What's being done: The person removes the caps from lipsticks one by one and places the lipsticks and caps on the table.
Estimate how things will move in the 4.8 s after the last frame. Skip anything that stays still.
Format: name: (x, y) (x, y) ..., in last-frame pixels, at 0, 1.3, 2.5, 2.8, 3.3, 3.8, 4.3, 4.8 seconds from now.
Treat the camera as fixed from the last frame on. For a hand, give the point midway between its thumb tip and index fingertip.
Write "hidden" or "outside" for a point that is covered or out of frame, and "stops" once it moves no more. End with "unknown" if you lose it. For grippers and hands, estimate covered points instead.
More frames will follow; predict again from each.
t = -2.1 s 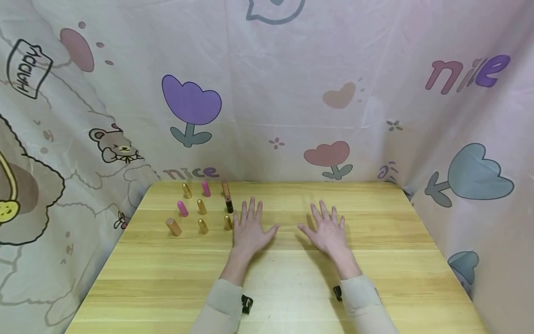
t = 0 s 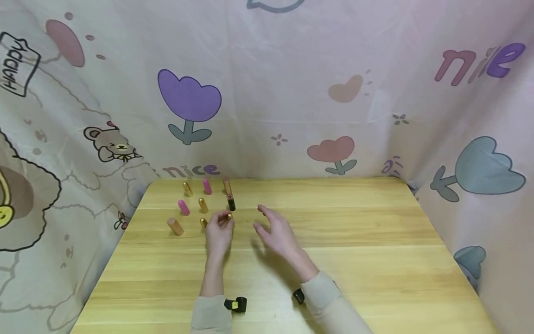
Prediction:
gold lipstick base: (224, 222) (253, 218) (256, 219) (258, 217) (267, 209) (288, 189) (299, 177) (303, 176)
gold lipstick cap: (229, 217) (242, 211) (244, 212) (237, 211) (241, 206) (257, 189) (265, 175) (272, 175)
left hand: (224, 218) (235, 211) (238, 212) (231, 210) (235, 206) (253, 187) (261, 174) (268, 175)
right hand: (251, 215) (244, 219) (248, 220) (253, 221) (261, 213) (279, 190) (291, 178) (297, 178)

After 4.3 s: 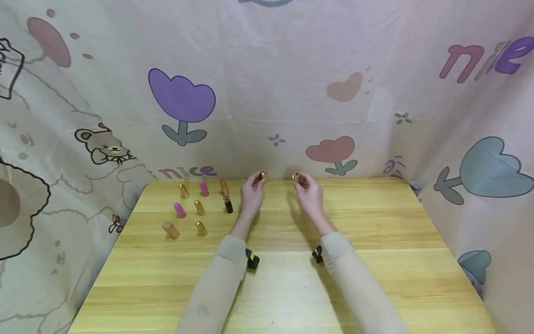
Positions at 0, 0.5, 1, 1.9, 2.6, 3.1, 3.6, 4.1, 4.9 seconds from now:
gold lipstick cap: (263, 176) (270, 176) (272, 179) stops
left hand: (258, 176) (266, 176) (268, 179) (268, 180) (261, 169) (232, 178) (219, 198) (220, 202) (220, 203)

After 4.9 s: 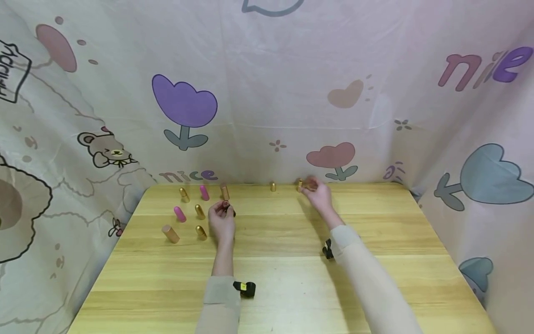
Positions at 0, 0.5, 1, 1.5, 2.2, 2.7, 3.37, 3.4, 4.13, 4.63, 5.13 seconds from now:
black lipstick base: (233, 212) (245, 211) (265, 212) (276, 217) (282, 221) (283, 221) (284, 222) (284, 222) (282, 223) (279, 222) (279, 218)
black and pink lipstick cap: (226, 206) (237, 206) (255, 206) (266, 211) (271, 214) (271, 214) (272, 215) (272, 215) (271, 216) (268, 215) (254, 210)
left hand: (221, 207) (228, 206) (246, 207) (258, 211) (263, 215) (263, 216) (263, 217) (263, 217) (262, 216) (259, 215) (238, 207)
right hand: (299, 184) (293, 185) (277, 200) (271, 217) (273, 222) (274, 223) (275, 224) (275, 224) (274, 225) (272, 224) (277, 223)

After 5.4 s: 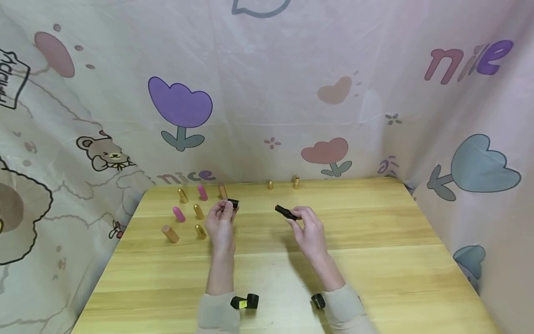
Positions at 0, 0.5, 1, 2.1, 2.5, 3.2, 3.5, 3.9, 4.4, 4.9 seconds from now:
black lipstick base: (286, 212) (298, 197) (306, 185) (302, 190) stops
black and pink lipstick cap: (233, 204) (245, 195) (262, 186) (269, 193) stops
left hand: (222, 203) (236, 195) (255, 182) (266, 192) (266, 193) (254, 190) (229, 181) (213, 182) (216, 187) (214, 188)
right hand: (284, 218) (293, 199) (297, 186) (294, 193) stops

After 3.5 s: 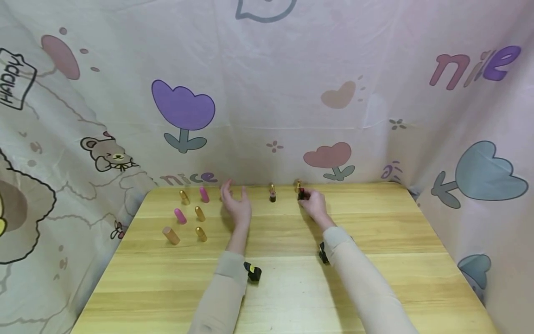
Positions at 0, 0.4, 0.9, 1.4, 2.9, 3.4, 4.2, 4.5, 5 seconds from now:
rose-gold lipstick base: (225, 197) (225, 197) (224, 195) (221, 196) (250, 199) (267, 201) (275, 204) (276, 204) (281, 202)
rose-gold lipstick cap: (223, 190) (223, 190) (222, 189) (218, 192) (238, 198) (254, 199) (263, 200) (262, 200) (245, 197)
left hand: (231, 184) (215, 184) (218, 189) (216, 190) (230, 196) (246, 196) (256, 197) (256, 198) (238, 195)
right hand: (296, 197) (296, 197) (295, 197) (294, 197) (277, 187) (263, 197) (265, 203) (266, 204) (276, 204)

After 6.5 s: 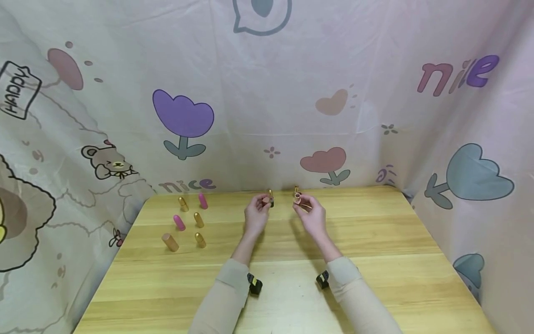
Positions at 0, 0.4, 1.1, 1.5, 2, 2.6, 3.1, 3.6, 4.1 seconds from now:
rose-gold lipstick cap: (266, 199) (269, 204) (270, 208) stops
left hand: (263, 201) (267, 204) (266, 211) (266, 210) (259, 207) (218, 213) (189, 230) (192, 236) (191, 237)
right hand: (291, 202) (293, 206) (294, 212) (295, 213) (295, 214) (295, 214) (296, 213) (295, 213) (297, 209)

